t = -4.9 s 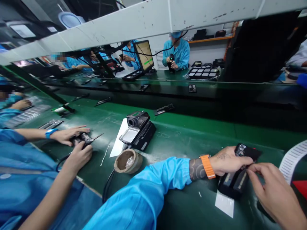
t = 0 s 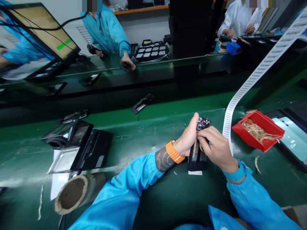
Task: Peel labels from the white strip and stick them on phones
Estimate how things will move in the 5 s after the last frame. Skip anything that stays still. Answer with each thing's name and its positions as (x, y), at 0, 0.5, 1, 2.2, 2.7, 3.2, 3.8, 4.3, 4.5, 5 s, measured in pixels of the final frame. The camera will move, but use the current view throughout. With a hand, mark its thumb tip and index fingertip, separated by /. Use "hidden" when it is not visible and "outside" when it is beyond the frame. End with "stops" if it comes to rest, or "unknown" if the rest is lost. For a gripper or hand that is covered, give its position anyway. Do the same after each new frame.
black smartphone with open back: (199, 145) (199, 144) (199, 147) (197, 143) (198, 138) (196, 138) (194, 137) (204, 146) (204, 146) (208, 152)
long white barcode label strip: (257, 75) (257, 75) (257, 75) (257, 75) (257, 75) (257, 75) (257, 75) (251, 76) (248, 78) (248, 76)
thin tan adhesive backing strip: (195, 150) (195, 147) (194, 150) (193, 147) (253, 127) hidden hidden hidden hidden hidden
left hand: (198, 113)/(210, 128) (196, 111)/(211, 127) (197, 114)/(211, 132) (196, 112)/(210, 127) (193, 110)/(211, 123) (195, 112)/(211, 126) (195, 112)/(208, 124) (207, 121)/(223, 138) (208, 122)/(223, 137) (203, 119)/(229, 134)
right hand: (199, 135)/(195, 139) (201, 136)/(198, 139) (201, 138)/(195, 142) (198, 139)/(198, 144) (264, 124)/(267, 133) (277, 122)/(273, 123) (241, 141)/(245, 139) (227, 139)/(224, 134) (227, 139)/(225, 134) (233, 140)/(228, 140)

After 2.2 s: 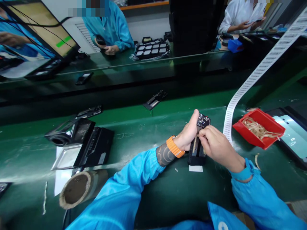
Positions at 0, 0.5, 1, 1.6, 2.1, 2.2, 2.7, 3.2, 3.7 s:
black smartphone with open back: (199, 141) (201, 136) (199, 136) (197, 134) (207, 143) (208, 143) (212, 149) (182, 130) (181, 124)
long white barcode label strip: (257, 74) (257, 74) (257, 74) (257, 74) (254, 73) (251, 75) (250, 74) (233, 89) (233, 89)
small white barcode label: hidden hidden hidden hidden hidden (226, 135) (229, 134) (205, 141) (181, 147)
thin tan adhesive backing strip: (195, 144) (254, 126) hidden hidden hidden hidden hidden hidden hidden
left hand: (197, 109)/(211, 125) (195, 108)/(213, 121) (196, 110)/(212, 124) (197, 110)/(209, 122) (209, 119)/(224, 136) (209, 120)/(225, 135) (204, 117)/(230, 132) (185, 109)/(192, 115) (187, 108)/(191, 110)
right hand: (200, 136)/(199, 142) (266, 123)/(269, 132) (279, 121)/(274, 121) (242, 139)/(247, 138) (229, 137)/(225, 132) (228, 137)/(226, 132) (234, 138)/(229, 137) (212, 139)/(212, 139) (183, 144)/(183, 147)

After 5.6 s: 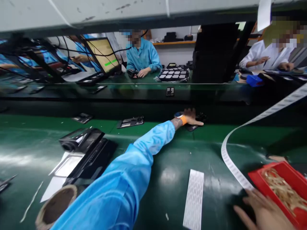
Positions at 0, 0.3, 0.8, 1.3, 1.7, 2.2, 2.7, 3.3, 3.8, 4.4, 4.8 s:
black smartphone with open back: (197, 123) (206, 129) (206, 180) (197, 172) (199, 179) (195, 173) (202, 189) (198, 169) (209, 194) (209, 206) (217, 216)
long white barcode label strip: (249, 121) (249, 121) (249, 121) (249, 121) (249, 121) (249, 121) (249, 121) (249, 121) (262, 116) (277, 124) (258, 119)
thin tan adhesive backing strip: hidden hidden hidden hidden hidden (192, 175) (199, 193) (296, 194) hidden hidden hidden
left hand: (200, 116)/(195, 111) (212, 138)/(204, 127) (209, 177)/(210, 160) (206, 157)/(207, 155) (210, 167)/(215, 159) (191, 140)/(208, 165) (205, 153)/(218, 175) (195, 141)/(209, 151) (215, 170)/(227, 178) (216, 174)/(233, 195) (224, 190)/(238, 200)

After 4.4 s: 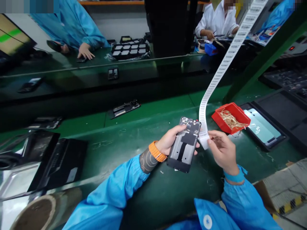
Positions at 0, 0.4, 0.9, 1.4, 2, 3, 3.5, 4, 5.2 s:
black smartphone with open back: (184, 144) (188, 145) (188, 145) (178, 133) (170, 123) (180, 119) (150, 93) (127, 73) (127, 73)
black smartphone with open back: (125, 109) (125, 109) (125, 109) (125, 109) (125, 109) (125, 109) (125, 109) (125, 109) (152, 100)
long white barcode label strip: (219, 73) (207, 72) (210, 74) (203, 69) (203, 69) (203, 69) (208, 68) (207, 74) (218, 67)
small white barcode label: hidden (207, 134) (206, 132) (206, 130) (162, 149) hidden hidden hidden hidden
left hand: (187, 126)/(200, 135) (193, 131)/(203, 136) (187, 120)/(204, 131) (173, 113)/(177, 119) (169, 111)/(167, 116) (161, 110)/(163, 110) unknown
right hand: (209, 139)/(208, 132) (207, 136)/(207, 132) (210, 136)/(208, 138) (205, 131)/(209, 131) (162, 146)/(168, 149) (188, 121)/(186, 119) (188, 147)/(185, 137) (201, 130)/(195, 124) (243, 116)/(242, 121)

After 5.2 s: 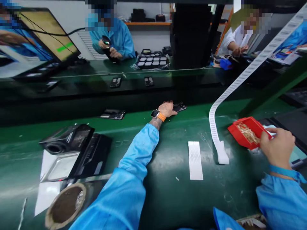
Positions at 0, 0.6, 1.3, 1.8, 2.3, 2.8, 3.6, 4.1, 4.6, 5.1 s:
black smartphone with open back: (177, 108) (197, 103) (295, 141) (281, 142) (289, 158) (300, 163) outside (253, 148) (232, 139) (236, 139)
long white barcode label strip: (237, 83) (234, 83) (246, 83) (256, 82) (263, 73) (272, 64) (275, 58) stops
small white barcode label: hidden hidden hidden (230, 141) (231, 141) (231, 140) (241, 138) (240, 137) (236, 137) (236, 139)
left hand: (177, 114)/(172, 105) (178, 98)/(186, 101) (211, 125)/(221, 131) (214, 131)/(224, 140) (211, 133)/(219, 135) (213, 132)/(221, 134) (219, 139)/(226, 144) (201, 124)/(208, 127) (191, 117)/(202, 123) (191, 117)/(203, 124)
right hand: (264, 131)/(263, 136) (217, 145)/(221, 140) unknown

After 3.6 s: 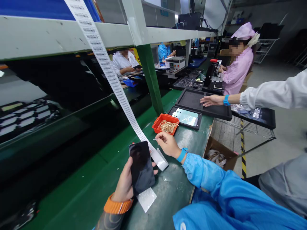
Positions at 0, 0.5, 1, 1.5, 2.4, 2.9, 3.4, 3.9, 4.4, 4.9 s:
black smartphone with open back: (142, 167) (126, 166) (118, 166) (119, 165) (119, 165) (120, 164) (115, 164) (115, 163) (116, 162) (107, 166)
small white barcode label: (156, 139) (156, 138) (155, 140) (157, 140) (156, 141) (156, 143) (117, 184) (119, 185) (119, 184) (120, 180)
left hand: (137, 158)/(149, 153) (118, 157)/(132, 150) (106, 159)/(124, 152) (105, 159)/(124, 153) (105, 157)/(125, 149) (102, 161)/(123, 152) (98, 162)/(119, 150) (97, 162)/(118, 148) (98, 163)/(118, 150) (86, 167)/(107, 154)
right hand: (156, 139)/(156, 139) (156, 139)/(156, 139) (156, 140)/(156, 139) (155, 141)/(157, 140) (156, 139)/(156, 140) (156, 143)/(158, 142) (117, 181)/(123, 179) (118, 183)/(123, 182) (119, 183)/(123, 184) (125, 170)/(131, 160)

